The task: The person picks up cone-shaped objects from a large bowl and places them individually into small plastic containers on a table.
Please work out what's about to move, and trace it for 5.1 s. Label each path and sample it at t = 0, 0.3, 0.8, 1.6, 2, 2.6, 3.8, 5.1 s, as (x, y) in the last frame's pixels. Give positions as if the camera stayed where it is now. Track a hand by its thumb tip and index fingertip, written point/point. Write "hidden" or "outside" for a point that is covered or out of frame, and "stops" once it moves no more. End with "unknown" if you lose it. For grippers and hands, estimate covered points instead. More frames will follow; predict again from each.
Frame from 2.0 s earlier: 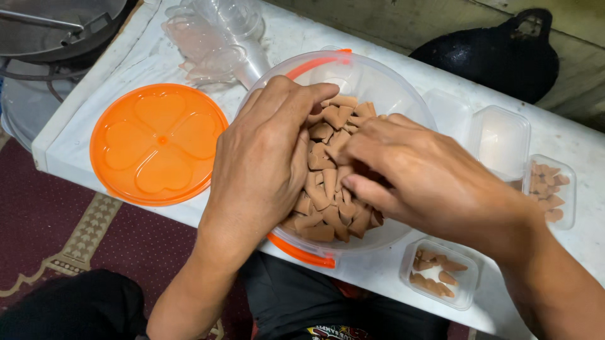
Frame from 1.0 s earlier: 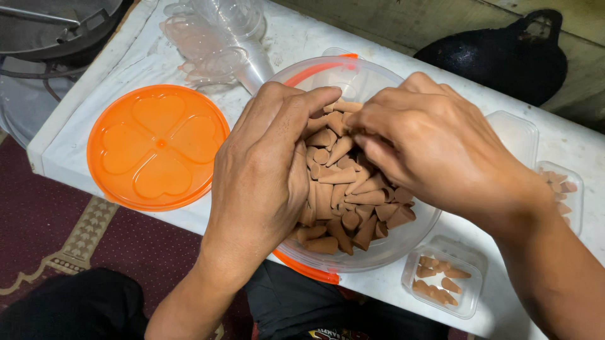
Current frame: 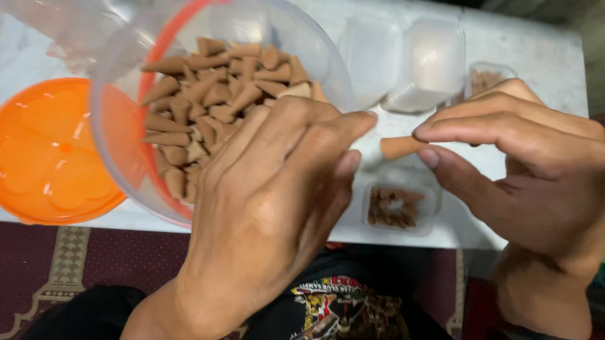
brown incense cone: (401, 146) hidden hidden hidden (388, 200) (388, 200) hidden hidden
left hand: (348, 150)/(364, 120) (432, 214)/(445, 195) (398, 204)/(392, 202) (393, 206)/(396, 200) (378, 193)/(380, 176) (380, 201)/(379, 180) (398, 202)/(394, 204) (394, 199)/(384, 208)
right hand: (414, 147)/(424, 133) (444, 200)/(442, 191) (403, 208)/(403, 203) (410, 206)/(414, 202) (452, 203)/(447, 208) (435, 210)/(437, 198) (415, 206)/(420, 203) (405, 213)/(408, 210)

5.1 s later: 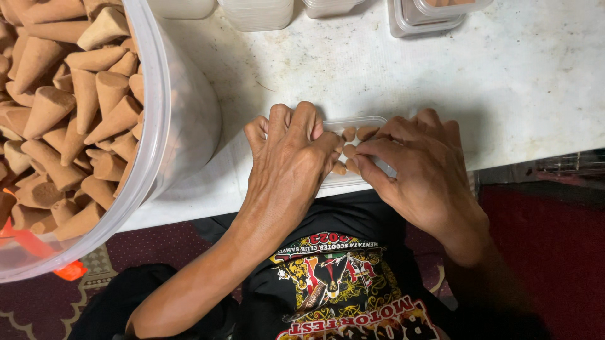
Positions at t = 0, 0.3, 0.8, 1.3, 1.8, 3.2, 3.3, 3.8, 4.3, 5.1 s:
left hand: (333, 147)/(322, 162) (334, 152)/(325, 160) (334, 149)/(323, 156) (329, 153)/(325, 158) (302, 269)/(311, 222) unknown
right hand: (357, 160)/(360, 155) (358, 159)/(360, 154) (352, 160)/(354, 152) (353, 157)/(355, 151) (336, 144)/(340, 157) (36, 145)/outside (16, 131)/(30, 150) outside (112, 202)/(108, 177) (65, 164)/(79, 163)

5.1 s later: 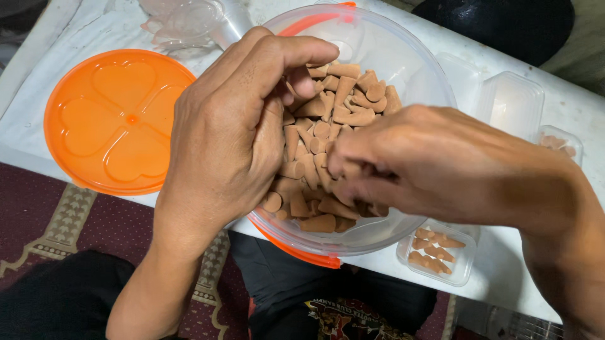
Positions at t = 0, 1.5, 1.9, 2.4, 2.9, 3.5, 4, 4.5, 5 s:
brown incense cone: hidden hidden hidden (367, 157) (346, 153) stops
brown incense cone: hidden hidden hidden hidden hidden hidden (382, 156) (496, 188) (506, 263)
left hand: (253, 97)/(329, 54) (267, 85)/(329, 58) (271, 87)/(330, 61) (270, 91)/(332, 66) (272, 90)/(334, 64) (273, 92)/(334, 67) (268, 96)/(332, 67) (480, 213)/(479, 183) (504, 258)/(514, 261)
right hand: (355, 186)/(379, 193) (403, 162)/(416, 170) (382, 177)/(383, 168) (384, 172)/(351, 165) (377, 173)/(389, 163) (414, 165)/(433, 184) (388, 158)/(381, 158) (502, 219)/(507, 182) (509, 273)/(521, 254)

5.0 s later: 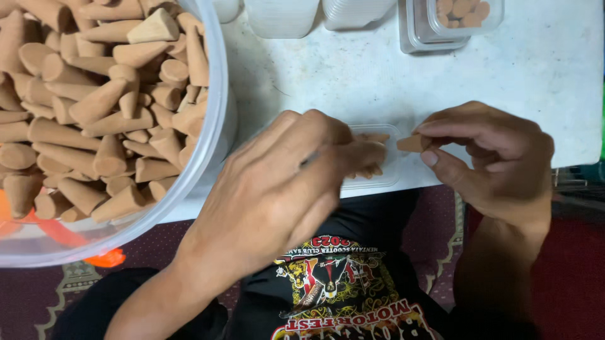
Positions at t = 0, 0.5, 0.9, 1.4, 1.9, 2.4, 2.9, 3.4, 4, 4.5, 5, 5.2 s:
brown incense cone: (413, 144) (368, 149) (367, 152) (396, 143) (378, 141) (376, 143) hidden hidden hidden hidden hidden hidden
brown incense cone: hidden hidden hidden hidden hidden hidden (159, 53) (159, 53) (102, 38) (104, 56) (98, 65) (80, 50)
left hand: (338, 156)/(358, 153) (308, 137)/(319, 115) (306, 134)/(316, 112) (307, 132)/(315, 112) (307, 133)/(318, 113) (308, 133)/(317, 113) (304, 149)/(313, 128) outside outside outside outside outside
right hand: (420, 154)/(424, 127) (373, 154)/(381, 143) (373, 157)/(377, 144) (402, 146)/(411, 142) (378, 144)/(379, 145) (400, 149)/(384, 142) (390, 142)/(374, 135) (110, 115)/(86, 105) (15, 54)/(49, 46) (18, 65)/(70, 61) outside outside

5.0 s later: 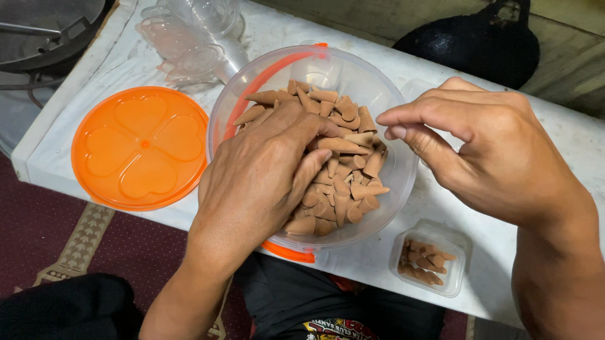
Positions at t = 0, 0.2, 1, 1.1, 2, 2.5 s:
brown incense cone: (338, 145) (328, 134) hidden hidden hidden hidden
brown incense cone: hidden hidden hidden hidden (483, 258) (462, 274)
left hand: (327, 150)/(329, 136) (322, 141)/(318, 126) (283, 133)/(303, 83) (286, 131)/(306, 84) (461, 261)/(474, 261) (443, 256)/(450, 253)
right hand: (401, 130)/(380, 123) (394, 117)/(386, 104) (347, 120)/(358, 121) (337, 135)/(350, 139) (488, 270)/(492, 257) (464, 283)/(471, 274)

